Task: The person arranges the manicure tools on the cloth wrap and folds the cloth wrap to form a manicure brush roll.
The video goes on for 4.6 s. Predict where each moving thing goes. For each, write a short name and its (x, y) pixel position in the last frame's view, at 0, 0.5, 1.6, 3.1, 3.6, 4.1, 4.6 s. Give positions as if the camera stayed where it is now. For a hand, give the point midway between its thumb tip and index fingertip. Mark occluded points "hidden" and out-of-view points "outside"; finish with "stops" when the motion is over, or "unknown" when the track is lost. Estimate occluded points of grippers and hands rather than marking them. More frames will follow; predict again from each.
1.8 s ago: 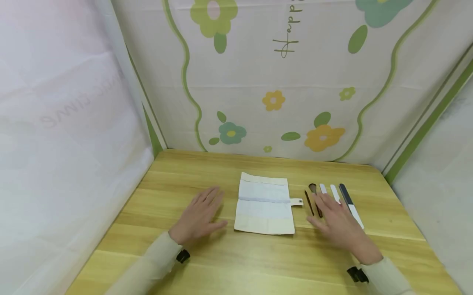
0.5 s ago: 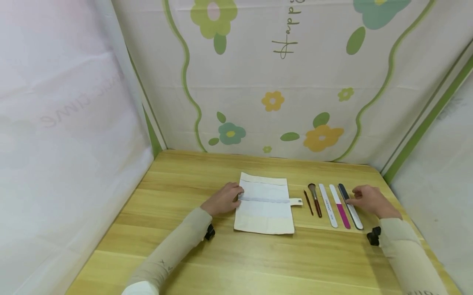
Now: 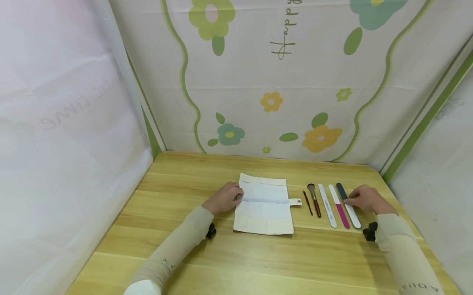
dark blue and white nail file: (348, 205) (346, 200) (263, 170) (245, 173) (245, 183) (245, 191) (245, 192)
left hand: (241, 201) (242, 201) (241, 200) (239, 195) (241, 195) (241, 197) (238, 216)
right hand: (350, 203) (348, 200) (264, 171) (247, 171) (249, 182) (248, 188) (249, 176)

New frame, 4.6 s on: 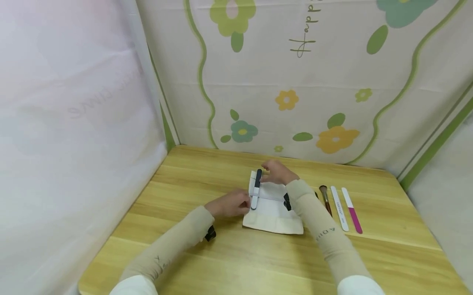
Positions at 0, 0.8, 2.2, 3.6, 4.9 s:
dark blue and white nail file: (256, 189) (256, 192) (256, 200) stops
white nail file with lettering: (339, 208) (339, 208) (339, 208) (339, 206) (333, 191)
left hand: (248, 212) (249, 214) (249, 214) (262, 197) (262, 196)
right hand: (261, 174) (258, 178) (257, 187) (338, 197) (336, 189)

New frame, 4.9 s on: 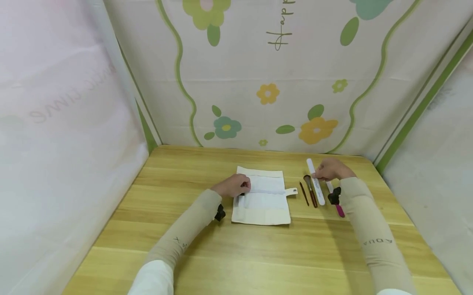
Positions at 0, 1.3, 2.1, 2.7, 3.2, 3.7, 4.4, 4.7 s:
white nail file with lettering: (316, 181) (253, 172) (253, 188) (252, 194) (252, 195) (253, 196) (251, 200) (251, 200)
left hand: (248, 191) (248, 191) (248, 191) (248, 191) (248, 192) (249, 192) (252, 192) (259, 192)
right hand: (318, 179) (255, 172) (256, 186) (254, 179) (255, 181) (256, 185) (307, 177) (333, 182)

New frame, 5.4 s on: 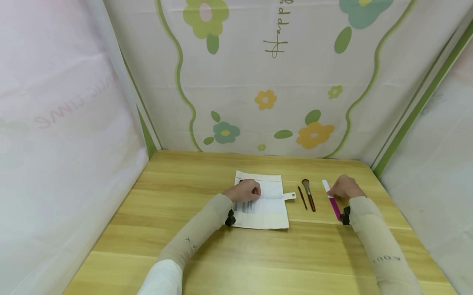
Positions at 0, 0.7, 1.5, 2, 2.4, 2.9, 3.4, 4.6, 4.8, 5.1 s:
pink and white nail file: (332, 200) (330, 196) (289, 175) (266, 169) (263, 171) (261, 178) (259, 190) (259, 197) stops
right hand: (334, 197) (332, 194) (291, 172) (268, 164) (265, 166) (263, 174) (261, 185) (262, 185) (262, 187) (263, 189)

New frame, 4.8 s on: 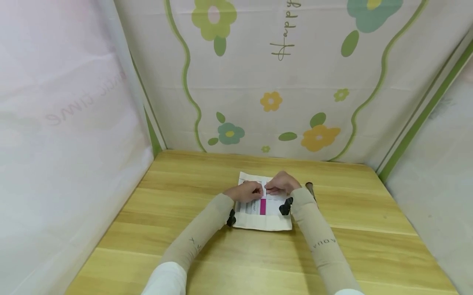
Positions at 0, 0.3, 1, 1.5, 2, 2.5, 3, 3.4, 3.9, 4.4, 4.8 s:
thin brown manicure stick: (306, 198) (306, 198) (306, 198) (306, 198) (306, 201) (306, 202) (304, 194) (290, 186) (274, 182) (271, 189) (271, 197)
left hand: (262, 197) (262, 198) (262, 198) (263, 199) (264, 199) (271, 202) stops
right hand: (266, 188) (267, 190) (284, 184) (309, 190) (306, 194) (306, 193) (302, 185) (290, 177) (275, 172) (271, 180) (274, 189)

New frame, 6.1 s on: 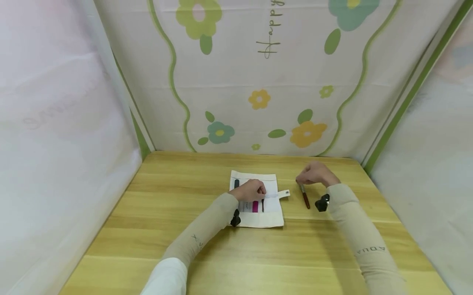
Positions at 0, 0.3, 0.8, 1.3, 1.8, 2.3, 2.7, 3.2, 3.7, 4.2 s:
brush with red-brown handle: (305, 194) (305, 194) (301, 193) (300, 185) (283, 170) (269, 172) (268, 179) (269, 187) (271, 188) (271, 193)
right hand: (300, 182) (309, 185) (303, 192) (302, 184) (286, 171) (269, 175) (268, 181) (269, 188) stops

